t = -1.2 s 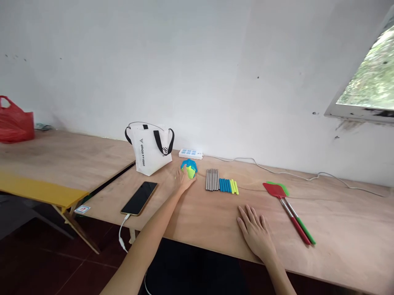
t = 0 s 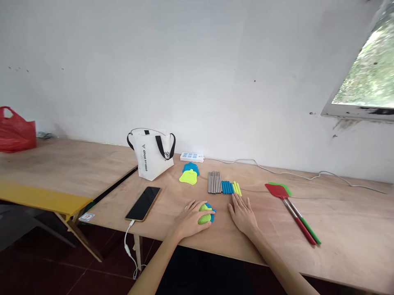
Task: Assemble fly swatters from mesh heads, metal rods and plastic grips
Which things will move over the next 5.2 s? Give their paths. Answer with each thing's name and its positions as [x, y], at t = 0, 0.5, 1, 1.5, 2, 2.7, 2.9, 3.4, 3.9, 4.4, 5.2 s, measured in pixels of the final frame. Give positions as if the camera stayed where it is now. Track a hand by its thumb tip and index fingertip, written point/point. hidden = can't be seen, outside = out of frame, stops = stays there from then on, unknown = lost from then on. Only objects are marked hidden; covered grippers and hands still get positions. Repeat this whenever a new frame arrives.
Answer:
yellow mesh swatter head: [203, 215] [202, 215] [183, 208] [184, 211] [184, 211] [184, 211] [184, 211] [184, 211] [177, 204] [173, 204] [173, 204]
blue mesh swatter head: [209, 212] [208, 214] [191, 208] [193, 204] [193, 204] [193, 204] [193, 204] [193, 204] [185, 201] [181, 198] [181, 198]
blue plastic grip: [231, 188] [230, 220] [207, 216] [221, 216] [222, 216] [257, 228] [257, 225] [249, 214] [248, 214] [247, 215] [249, 218]
yellow plastic grip: [235, 189] [237, 220] [210, 208] [220, 212] [220, 212] [256, 224] [255, 221] [251, 213] stops
silver metal rod: hidden hidden hidden hidden [211, 183] [218, 206] [237, 231] [222, 216] [220, 216] [222, 219] [211, 210]
silver metal rod: hidden hidden hidden hidden [213, 183] [220, 205] [240, 231] [222, 214] [220, 214] [223, 215] [208, 205]
left hand: [210, 224]/[215, 215] [210, 224]/[214, 214] [202, 216]/[206, 207] [203, 207]/[211, 198] [213, 194]/[213, 195] [235, 229]/[234, 228] [233, 225]/[236, 224] [224, 216]/[219, 213] [198, 211]/[199, 202] [216, 220]/[219, 212] [208, 212]/[205, 211]
right hand: [231, 206]/[232, 195] [242, 245]/[237, 223] [215, 226]/[206, 210] [231, 221]/[220, 213] [230, 222]/[219, 211] [261, 230]/[254, 225] [261, 227]/[254, 223] [253, 219]/[248, 214] [251, 219]/[246, 213] [251, 220]/[245, 212] [247, 218]/[248, 218]

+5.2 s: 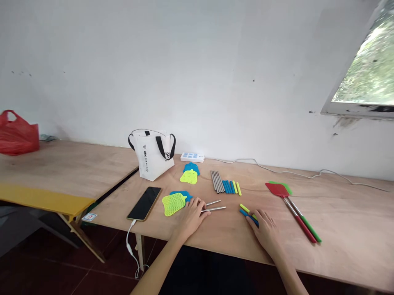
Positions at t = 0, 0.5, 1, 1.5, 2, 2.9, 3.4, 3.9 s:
blue plastic grip: [249, 217] [240, 218] [243, 216] [234, 221] [227, 215] [225, 207] stops
yellow plastic grip: [249, 212] [244, 218] [244, 218] [244, 218] [246, 217] [244, 217] [240, 219] [240, 222]
silver metal rod: [212, 210] [216, 214] [219, 215] [215, 218] [208, 210] [208, 210] [210, 212] [210, 212]
silver metal rod: [209, 204] [211, 208] [211, 208] [211, 208] [211, 208] [211, 212] [217, 216] [219, 218]
left hand: [209, 212]/[205, 211] [213, 214]/[207, 215] [214, 216]/[210, 217] [216, 219]/[212, 219] [210, 210]/[206, 211] [207, 211]/[211, 210] [216, 216]/[217, 213] [215, 217]/[219, 214]
right hand: [248, 217]/[249, 217] [240, 219]/[236, 216] [243, 217]/[239, 215] [234, 222]/[230, 220] [244, 218]/[237, 215] [242, 217]/[238, 216] [238, 221]/[233, 219] [238, 223]/[232, 221]

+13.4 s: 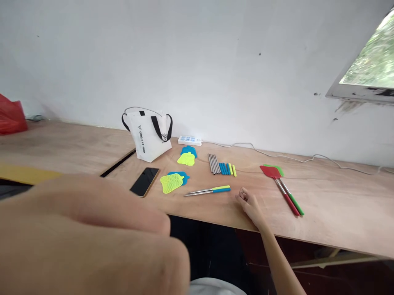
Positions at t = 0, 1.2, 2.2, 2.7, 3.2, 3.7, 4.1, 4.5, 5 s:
yellow mesh swatter head: [172, 182] [172, 182] [178, 170] [189, 175] [193, 181] [196, 184] [198, 186] stops
blue plastic grip: [222, 191] [222, 191] [224, 196] [228, 196] hidden hidden hidden hidden hidden
yellow plastic grip: [221, 188] [221, 188] [234, 195] [241, 195] [245, 202] [250, 204] [248, 202] [248, 202] [251, 197]
silver metal rod: [199, 194] [199, 194] [202, 192] [209, 189] [214, 186] [217, 187] hidden hidden hidden
silver metal rod: [199, 191] [199, 191] [208, 189] [212, 189] [214, 190] [217, 191] [219, 190] [220, 190] [223, 192]
right hand: [236, 194]/[244, 200] [222, 195]/[220, 196] [215, 195]/[214, 192] [221, 190]/[219, 194] [224, 192]/[215, 184] [221, 190]/[217, 187] [220, 191]/[215, 187] [220, 190]/[215, 187] [224, 193]/[214, 189]

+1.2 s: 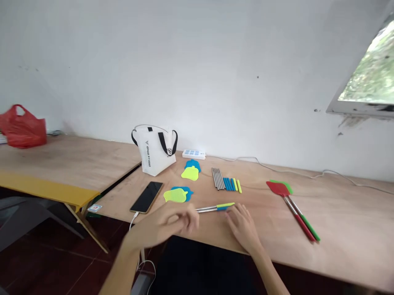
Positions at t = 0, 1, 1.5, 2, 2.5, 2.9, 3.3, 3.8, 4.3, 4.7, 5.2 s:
yellow mesh swatter head: [175, 196] [183, 185] [194, 190] [198, 196] [201, 200] [203, 202] [203, 202] [204, 203] [206, 205] [191, 206] [188, 206]
blue plastic grip: [224, 209] [230, 215] [235, 215] hidden hidden hidden hidden hidden [250, 219] [245, 219] [246, 218]
yellow plastic grip: [225, 205] [241, 213] [248, 214] [254, 222] [259, 225] [257, 223] [257, 222] [260, 217] [257, 218] [242, 212] [241, 212]
silver metal rod: [206, 211] [208, 209] [214, 206] [220, 203] [223, 204] hidden hidden hidden hidden [211, 203] [211, 206]
silver metal rod: [206, 208] [214, 206] [217, 206] [220, 207] [223, 208] [225, 208] [226, 208] [229, 210] [229, 210] [215, 208] [214, 208]
left hand: [182, 214]/[184, 212] [189, 192]/[181, 174] [197, 197]/[190, 178] [201, 205]/[199, 183] [203, 210]/[204, 188] [204, 213]/[207, 190] [204, 213]/[208, 190] [203, 214]/[212, 194] [206, 216]/[213, 194] [191, 221]/[198, 195] [179, 195]/[188, 191]
right hand: [228, 213]/[226, 214] [221, 212]/[220, 210] [227, 207]/[225, 211] [230, 209]/[221, 201] [227, 208]/[222, 203] [226, 208]/[220, 204] [226, 208]/[221, 204] [230, 211]/[219, 206] [224, 210]/[218, 206] [223, 208]/[222, 210] [223, 210]/[221, 209]

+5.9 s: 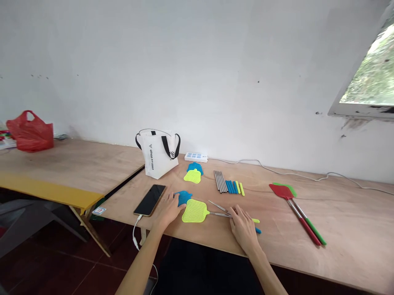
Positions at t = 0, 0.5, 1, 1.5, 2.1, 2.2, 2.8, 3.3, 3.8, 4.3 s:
yellow mesh swatter head: [195, 211] [198, 205] [205, 206] [205, 206] hidden hidden hidden hidden hidden [210, 202]
blue mesh swatter head: [182, 198] [181, 199] [185, 188] [202, 198] [206, 202] [207, 203] [205, 202] [210, 204] [205, 204] [202, 205]
blue plastic grip: [254, 228] [256, 222] [260, 221] [261, 217] [265, 227] [264, 228] [263, 227] [268, 225] [264, 234] [246, 228]
yellow plastic grip: [250, 220] [253, 220] [258, 225] [258, 225] [258, 225] [258, 225] [258, 225] [258, 225] [258, 225] hidden
silver metal rod: [220, 207] [224, 207] [226, 204] [226, 207] [230, 211] [230, 211] [228, 210] [235, 215] [230, 218] [226, 217]
left hand: [183, 205]/[179, 197] [183, 205]/[176, 193] [185, 189]/[181, 177] [201, 193]/[198, 191] [205, 197]/[201, 193] [205, 198]/[202, 193] [203, 196]/[201, 192] [209, 201]/[204, 192] [205, 200]/[203, 197] [201, 200]/[195, 191]
right hand: [236, 217]/[227, 213] [239, 217]/[231, 210] [228, 211]/[230, 203] [232, 210]/[226, 203] [231, 212]/[225, 207] [233, 212]/[225, 208] [233, 213]/[224, 208] [235, 215]/[225, 211] [226, 215]/[219, 211] [239, 222]/[231, 219]

